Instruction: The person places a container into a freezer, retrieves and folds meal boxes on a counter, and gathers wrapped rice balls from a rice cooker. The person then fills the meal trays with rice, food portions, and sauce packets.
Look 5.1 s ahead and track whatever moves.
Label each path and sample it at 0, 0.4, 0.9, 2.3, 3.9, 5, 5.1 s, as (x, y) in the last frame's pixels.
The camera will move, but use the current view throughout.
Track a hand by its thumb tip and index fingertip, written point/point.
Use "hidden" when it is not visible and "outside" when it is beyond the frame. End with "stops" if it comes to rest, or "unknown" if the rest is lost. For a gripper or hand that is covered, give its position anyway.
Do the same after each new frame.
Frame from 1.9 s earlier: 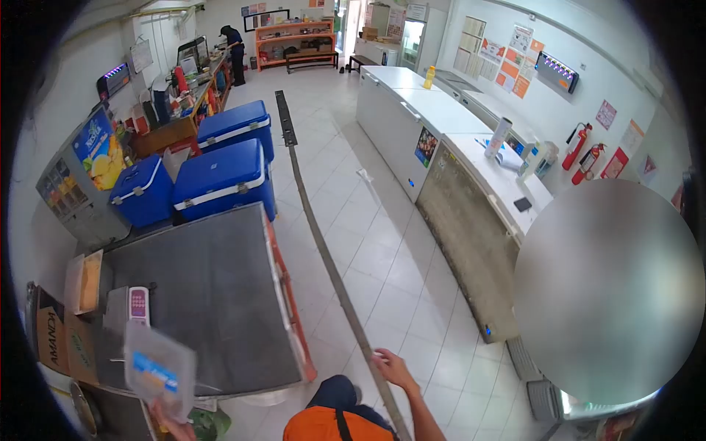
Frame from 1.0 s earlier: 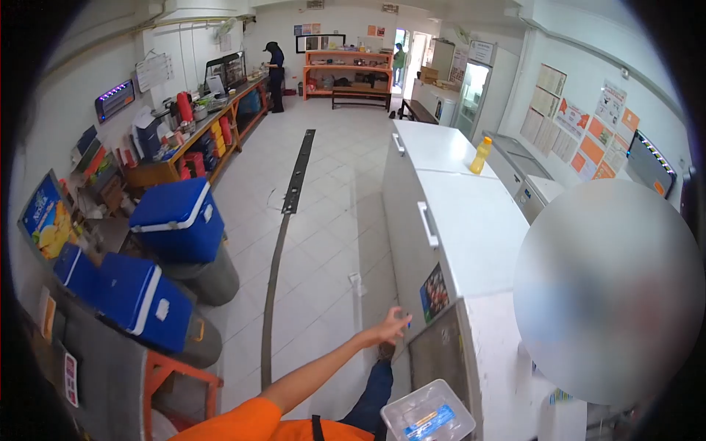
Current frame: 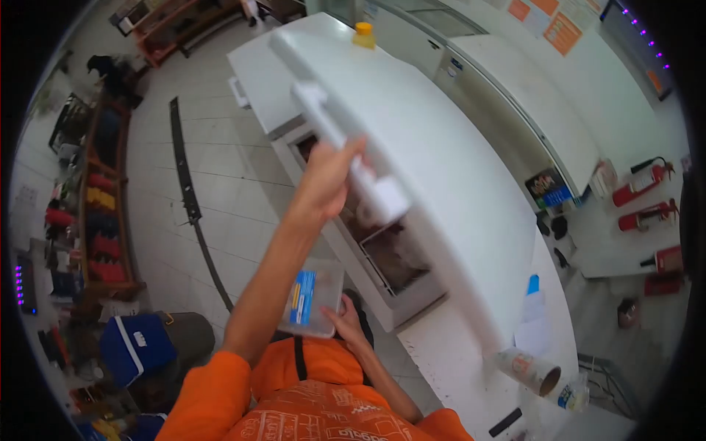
clear plastic container with blue label: (307, 298) (409, 251) hidden hidden hidden hidden hidden
white chest freezer lid: (425, 165) (483, 141) (348, 150) hidden hidden hidden hidden
left hand: (365, 137)/(361, 144) (439, 63)/(443, 75) (310, 202)/(320, 221) unknown
right hand: (322, 308)/(339, 295) (414, 267)/(432, 271) (306, 305)/(318, 292) unknown

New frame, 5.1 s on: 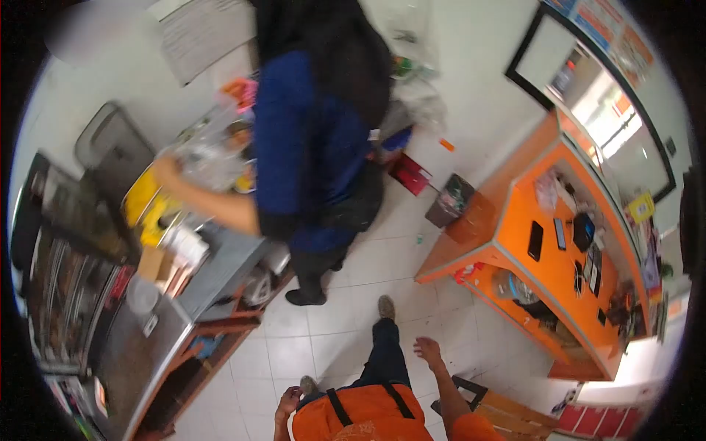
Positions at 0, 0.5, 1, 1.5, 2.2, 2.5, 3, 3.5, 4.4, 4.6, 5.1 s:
stack of black meal trays: hidden hidden hidden hidden hidden (380, 170) (425, 253) (338, 436) (110, 400) (96, 392) (95, 390)
stack of blue and orange box sleeves: hidden (386, 151) (375, 154) (386, 155) (402, 158) (411, 159) (455, 184) (354, 401) (135, 355) (126, 347) (111, 351)
left hand: (301, 389)/(299, 388) (402, 252)/(399, 255) (364, 160)/(355, 147) (367, 153)/(359, 139) (373, 156)/(364, 144) (384, 176)/(377, 168) (437, 267)/(425, 258) outside (123, 403)/(118, 399) (100, 393)/(99, 390) (96, 395)/(98, 391)
right hand: (417, 339)/(414, 339) (426, 263)/(423, 263) (404, 202)/(402, 206) (363, 152)/(367, 154) (384, 152)/(387, 152) (421, 178)/(422, 179) (475, 191)/(475, 188) (374, 376)/(364, 375) (147, 363)/(151, 358) (141, 366)/(144, 353) (98, 399)/(94, 383)

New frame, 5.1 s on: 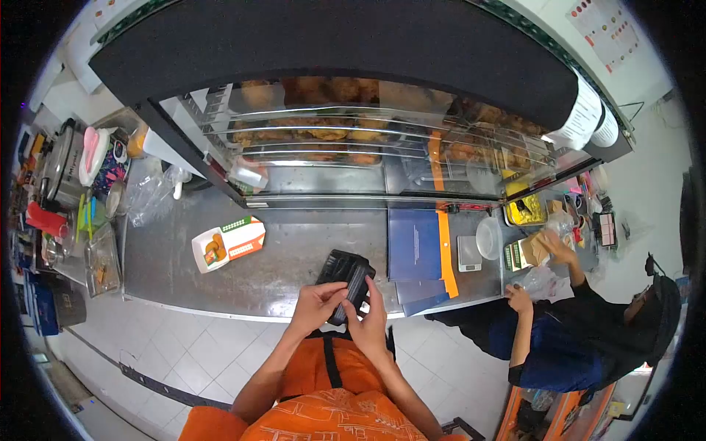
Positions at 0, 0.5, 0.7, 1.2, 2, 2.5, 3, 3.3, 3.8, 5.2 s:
stack of black meal trays: (345, 282) (335, 276) (332, 274) (330, 275) (353, 279) (351, 273) (350, 273) (350, 272) (399, 304) (482, 381)
left hand: (345, 293)/(345, 285) (323, 279)/(326, 276) (319, 275)/(324, 274) (315, 273)/(317, 272) (265, 290)/(263, 289) (347, 276)/(347, 273) (341, 273)/(340, 271) (340, 273)/(340, 272) (289, 281)/(284, 277) (532, 328)/(537, 320)
right hand: (345, 303)/(369, 278) (332, 292)/(351, 269) (331, 289)/(347, 267) (328, 287)/(343, 264) (372, 278)/(390, 263) (356, 279)/(368, 265) (353, 277)/(365, 264) (349, 279)/(371, 262) (420, 325)/(445, 311) (496, 392)/(489, 393)

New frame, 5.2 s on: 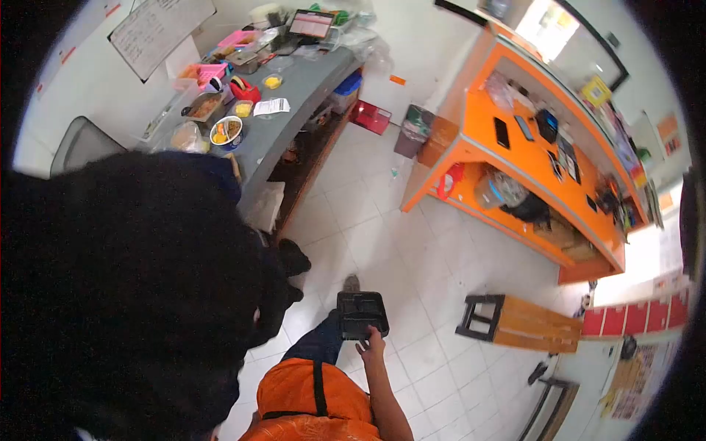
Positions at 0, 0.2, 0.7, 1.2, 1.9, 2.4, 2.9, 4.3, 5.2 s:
stack of black meal trays: (362, 315) (370, 267) (339, 145) hidden hidden (356, 158) (356, 158) (359, 148) hidden
left hand: (225, 284)/(217, 272) (211, 167)/(203, 157) (191, 182)/(184, 177) (181, 209)/(171, 208) (390, 374)/(387, 375) (339, 424)/(340, 419) (368, 396)/(372, 396) (362, 163)/(353, 170) (387, 368)/(380, 367)
right hand: (369, 326)/(372, 327) (374, 268)/(376, 272) (346, 134)/(357, 143) (352, 135)/(347, 137) (369, 250)/(374, 248) (352, 323)/(354, 320) (442, 315)/(440, 311) (361, 151)/(365, 157) (380, 231)/(384, 224)

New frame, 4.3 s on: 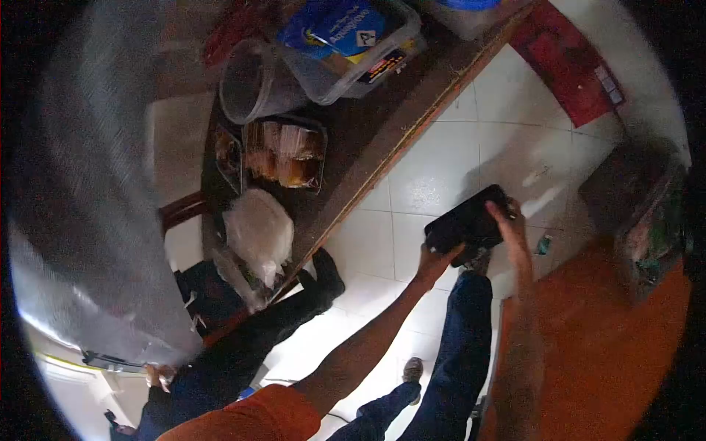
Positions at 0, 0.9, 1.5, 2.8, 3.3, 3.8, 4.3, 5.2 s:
stack of blue and orange box sleeves: (184, 349) (184, 349) (184, 349) (184, 349) (184, 349) (183, 347) (184, 375) outside
left hand: (464, 248)/(446, 232) (322, 436)/(321, 430) (238, 420)/(238, 417) (180, 368)/(180, 364) (177, 369)/(176, 366) (182, 357)/(178, 355) (166, 371)/(162, 364) outside
right hand: (488, 203)/(500, 200) (351, 420)/(370, 411) (229, 404)/(228, 398) (180, 360)/(176, 356) (173, 366)/(174, 364) (182, 353)/(176, 349) (183, 384)/(183, 380) outside

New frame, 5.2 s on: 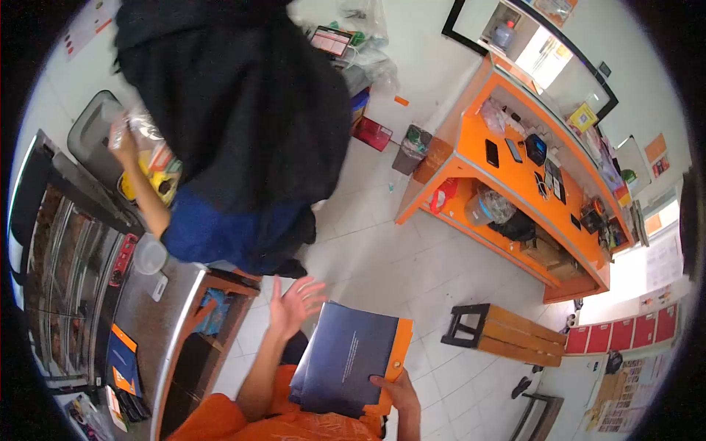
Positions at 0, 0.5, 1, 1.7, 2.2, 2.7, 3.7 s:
stack of blue and orange box sleeves: (351, 361) (401, 228) (353, 136) hidden hidden hidden hidden
left hand: (276, 280)/(317, 283) (393, 208)/(385, 205) (346, 246)/(343, 262) (436, 209)/(440, 225) (446, 269)/(448, 278) (431, 332)/(433, 332) outside
right hand: (370, 379)/(376, 362) (425, 227)/(423, 228) (361, 133)/(361, 133) (310, 129)/(311, 129) (315, 153)/(311, 156) (350, 318)/(346, 316) (184, 423)/(181, 421)

